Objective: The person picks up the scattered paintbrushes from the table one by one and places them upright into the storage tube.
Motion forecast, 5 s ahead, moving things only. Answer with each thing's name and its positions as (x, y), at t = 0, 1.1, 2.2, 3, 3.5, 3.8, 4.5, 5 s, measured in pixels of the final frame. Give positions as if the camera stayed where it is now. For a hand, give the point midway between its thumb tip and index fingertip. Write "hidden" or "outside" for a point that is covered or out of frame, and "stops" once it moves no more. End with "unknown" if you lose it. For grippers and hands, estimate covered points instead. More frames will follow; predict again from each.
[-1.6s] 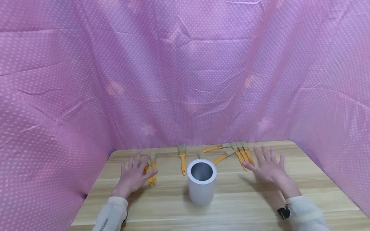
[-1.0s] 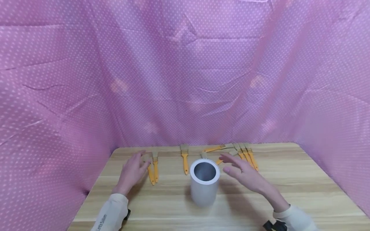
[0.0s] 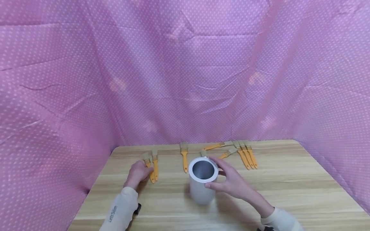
orange-handled paintbrush: (149, 168) (147, 168) (165, 152) (190, 149) (202, 172) stops
left hand: (147, 170) (144, 169) (163, 155) (191, 154) (184, 147) (172, 143) (154, 156) (154, 169)

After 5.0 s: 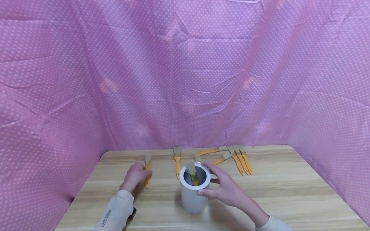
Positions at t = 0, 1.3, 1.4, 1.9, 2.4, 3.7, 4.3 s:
orange-handled paintbrush: (148, 171) (155, 168) (157, 166) (174, 158) (189, 153) hidden hidden
left hand: (146, 175) (148, 169) (150, 168) (165, 159) (178, 155) (179, 150) (176, 150)

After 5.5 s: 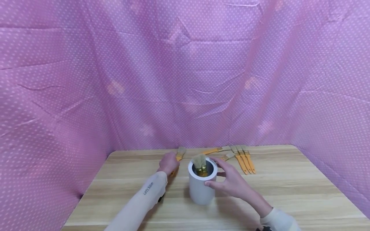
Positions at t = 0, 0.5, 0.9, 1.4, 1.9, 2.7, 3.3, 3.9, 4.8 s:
white cylindrical storage tube: (202, 181) (203, 180) (203, 180) (203, 181) (204, 181) (203, 181) (202, 180) (193, 182) (178, 172)
orange-handled paintbrush: (177, 161) (177, 160) (182, 158) (184, 149) (187, 142) (196, 163) hidden hidden hidden
orange-handled paintbrush: (201, 155) (201, 155) (201, 155) (201, 155) (201, 155) (201, 155) (201, 155) (201, 155) (204, 170)
left hand: (175, 163) (175, 163) (179, 159) (180, 151) (185, 145) (191, 154) (198, 168) (188, 171) (173, 163)

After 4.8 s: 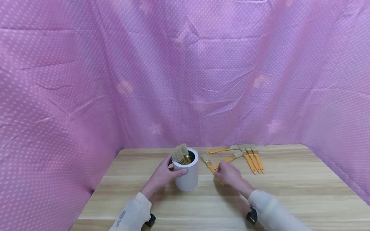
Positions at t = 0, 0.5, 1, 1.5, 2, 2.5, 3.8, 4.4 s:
orange-handled paintbrush: (212, 169) (212, 169) (210, 169) (202, 145) (189, 132) (188, 135) hidden hidden
right hand: (214, 174) (214, 175) (209, 173) (200, 154) (186, 142) (187, 144) (212, 151) (239, 154)

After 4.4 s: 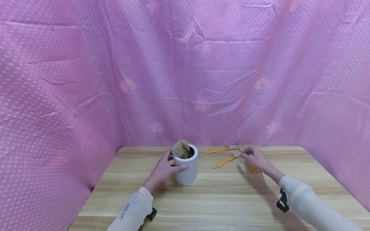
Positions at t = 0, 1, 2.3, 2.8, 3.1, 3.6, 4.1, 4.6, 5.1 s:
orange-handled paintbrush: hidden (258, 158) (237, 149) (210, 137) (197, 135) (185, 140) (182, 148) hidden hidden
right hand: (239, 154) (257, 164) (236, 154) (209, 144) (196, 142) (184, 149) (182, 154) (191, 152) (215, 150)

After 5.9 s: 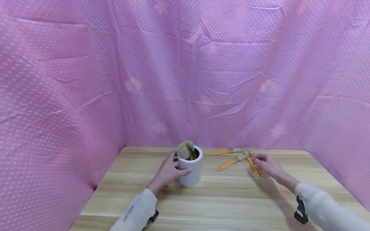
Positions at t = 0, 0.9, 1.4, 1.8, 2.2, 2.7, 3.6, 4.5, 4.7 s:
orange-handled paintbrush: (255, 163) (254, 161) (256, 160) (257, 160) (250, 154) (225, 140) (195, 130) hidden hidden
right hand: (249, 158) (254, 164) (254, 165) (255, 165) (248, 158) (224, 147) (194, 141) (211, 149) (223, 152)

